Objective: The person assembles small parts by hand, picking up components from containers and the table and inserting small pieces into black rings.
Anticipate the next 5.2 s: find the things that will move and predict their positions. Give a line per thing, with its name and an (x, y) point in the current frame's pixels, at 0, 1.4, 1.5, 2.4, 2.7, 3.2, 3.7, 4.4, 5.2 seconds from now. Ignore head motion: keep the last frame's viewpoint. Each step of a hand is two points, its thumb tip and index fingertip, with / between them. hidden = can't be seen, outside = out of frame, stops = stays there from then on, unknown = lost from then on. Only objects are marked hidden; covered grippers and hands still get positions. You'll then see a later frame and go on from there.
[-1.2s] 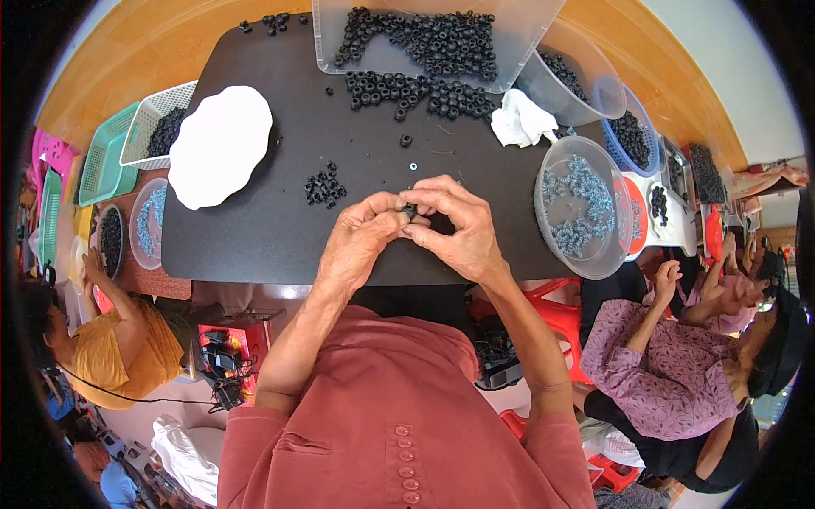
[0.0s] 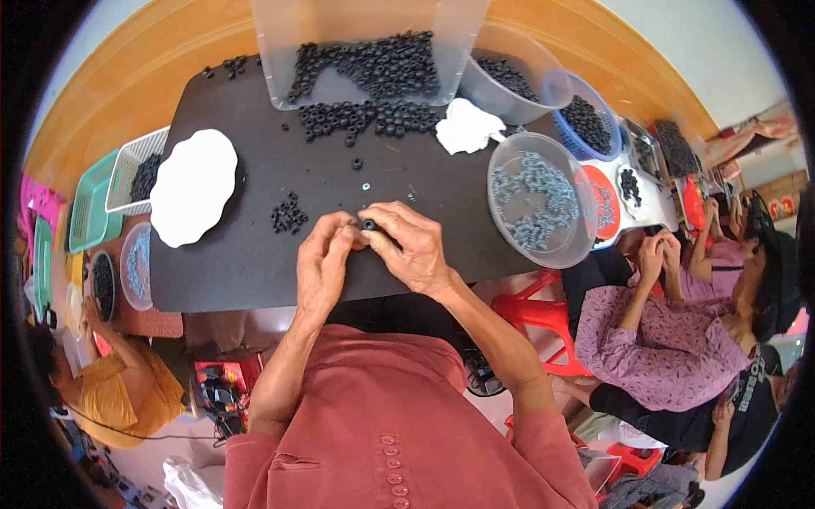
black ring: (357, 164) (353, 170) (354, 176) (347, 244) (347, 242) (343, 245) (345, 247) (338, 256) (330, 248)
small bluish metal washer: hidden hidden hidden hidden (405, 153) (370, 205) (350, 242) hidden hidden
left hand: (347, 228)/(354, 225) (353, 249)/(359, 238) (353, 250)/(361, 239) (342, 245)/(352, 236) (347, 249)/(353, 233) (342, 247)/(351, 238) (352, 250)/(356, 239) (344, 262)/(350, 251) (340, 255)/(344, 245)
right hand: (368, 234)/(367, 213) (359, 178)/(352, 162) (364, 184)/(357, 168) (418, 165)/(414, 149) (409, 157)/(407, 146) (377, 213)/(372, 201) (362, 245)/(353, 234) (321, 201)/(312, 193) (361, 225)/(353, 220)

